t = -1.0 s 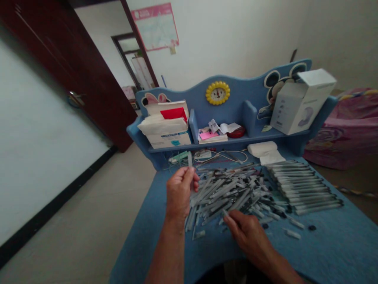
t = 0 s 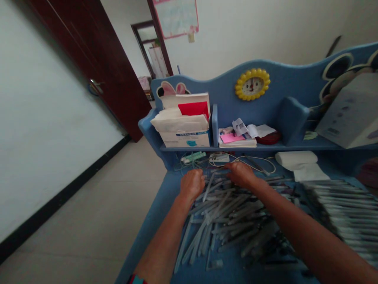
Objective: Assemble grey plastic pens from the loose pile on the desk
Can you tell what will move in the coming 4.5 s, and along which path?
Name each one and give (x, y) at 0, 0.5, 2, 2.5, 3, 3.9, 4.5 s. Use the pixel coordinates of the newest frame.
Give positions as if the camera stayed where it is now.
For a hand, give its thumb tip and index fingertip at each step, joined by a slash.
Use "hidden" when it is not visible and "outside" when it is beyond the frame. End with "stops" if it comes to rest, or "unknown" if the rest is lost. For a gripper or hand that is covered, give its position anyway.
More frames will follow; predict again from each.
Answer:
grey plastic pen: hidden hidden (278, 276) outside outside outside (209, 254)
clear pen cap: hidden hidden (301, 263) outside outside outside (238, 193)
left hand: (203, 177)/(203, 180) (206, 165)/(206, 166) outside outside outside (240, 275)/outside (209, 229)/(211, 236)
right hand: (229, 174)/(225, 170) (251, 175)/(250, 178) (300, 278)/(292, 266) outside outside outside (235, 197)/(234, 195)

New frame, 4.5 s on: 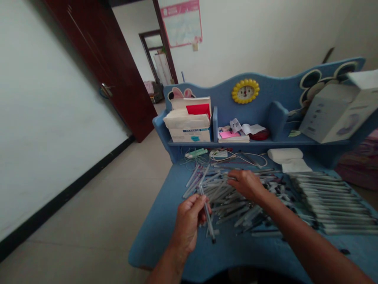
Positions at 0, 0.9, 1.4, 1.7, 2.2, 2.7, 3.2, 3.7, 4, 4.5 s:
grey plastic pen: (207, 213) (216, 200) (218, 197) (217, 200) (216, 200) (217, 204) (216, 206) (217, 204) (216, 204) (205, 200)
left hand: (207, 196)/(209, 203) (216, 189)/(218, 198) (217, 182)/(217, 187) (215, 183)/(215, 187) (215, 186)/(214, 190) (215, 189)/(213, 193) (213, 191)/(212, 195) (214, 190)/(212, 193) (213, 188)/(211, 192) (200, 187)/(199, 189)
right hand: (229, 180)/(228, 180) (222, 219)/(229, 233) (223, 216)/(222, 229) (224, 219)/(221, 234) (226, 219)/(222, 235) (225, 224)/(227, 235) (227, 229)/(226, 227) (230, 222)/(228, 232) (227, 226)/(230, 230) (228, 229)/(228, 229)

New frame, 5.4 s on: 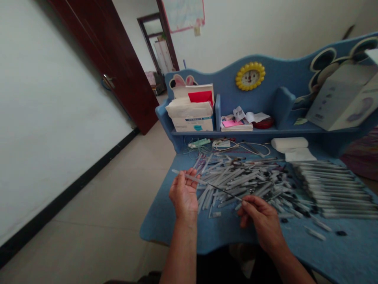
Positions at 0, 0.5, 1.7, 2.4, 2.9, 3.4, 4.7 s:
grey plastic pen: (189, 177) (186, 178) (202, 183) (194, 179) (192, 171) stops
thin black ink refill: (227, 192) (225, 193) (220, 183) (216, 178) (220, 158) (223, 155) hidden
left hand: (185, 171)/(186, 173) (181, 174)/(181, 174) (203, 175)/(202, 175) (195, 171)/(194, 171) (197, 171)/(197, 172) (198, 173)/(199, 174) (189, 167)/(190, 174)
right hand: (242, 200)/(242, 202) (240, 201)/(240, 202) (231, 191)/(232, 193) (231, 184)/(231, 187) (229, 160)/(227, 164) (231, 157)/(228, 159) (235, 148)/(234, 149)

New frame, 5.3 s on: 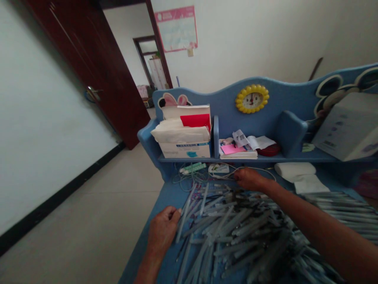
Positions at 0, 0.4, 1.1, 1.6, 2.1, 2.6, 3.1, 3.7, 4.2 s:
grey plastic pen: hidden (239, 194) (251, 196) (252, 183) hidden hidden hidden hidden hidden
left hand: (180, 209)/(179, 217) (203, 216)/(202, 222) outside outside outside outside outside outside unknown
right hand: (241, 182)/(238, 184) (252, 214)/(251, 215) (256, 212)/(255, 211) (263, 196)/(261, 196) (276, 197)/(270, 196) outside outside outside outside

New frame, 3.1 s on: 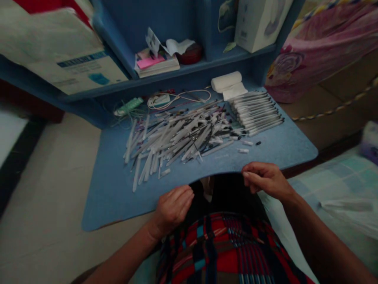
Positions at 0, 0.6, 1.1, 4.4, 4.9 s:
grey plastic pen: hidden hidden hidden (157, 114) (154, 130)
left hand: (193, 199)/(197, 195) (109, 231)/(113, 223) outside unknown
right hand: (243, 175)/(243, 178) (213, 195)/(215, 197) (155, 218)/(168, 212) (174, 115)/(176, 117) (178, 145)/(178, 144)

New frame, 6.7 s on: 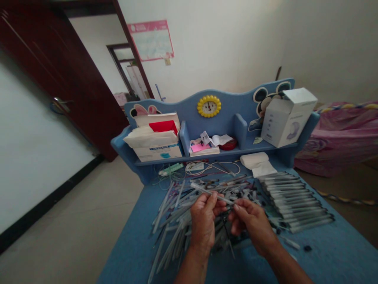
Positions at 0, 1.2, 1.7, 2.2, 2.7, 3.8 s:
grey plastic pen: (213, 195) (206, 194) (178, 188) (176, 194) (220, 224) (215, 244)
thin black ink refill: hidden (231, 203) (224, 195) (237, 189) (215, 188) (221, 192)
left hand: (217, 194)/(219, 196) (209, 190)/(209, 194) (185, 186)/(183, 189) (182, 192)/(183, 195) (224, 221)/(221, 232) (221, 245)/(213, 257)
right hand: (234, 203)/(233, 207) (232, 204)/(235, 203) (238, 200)/(242, 197) (249, 194)/(252, 192) (229, 191)/(227, 191) (220, 209)/(231, 223)

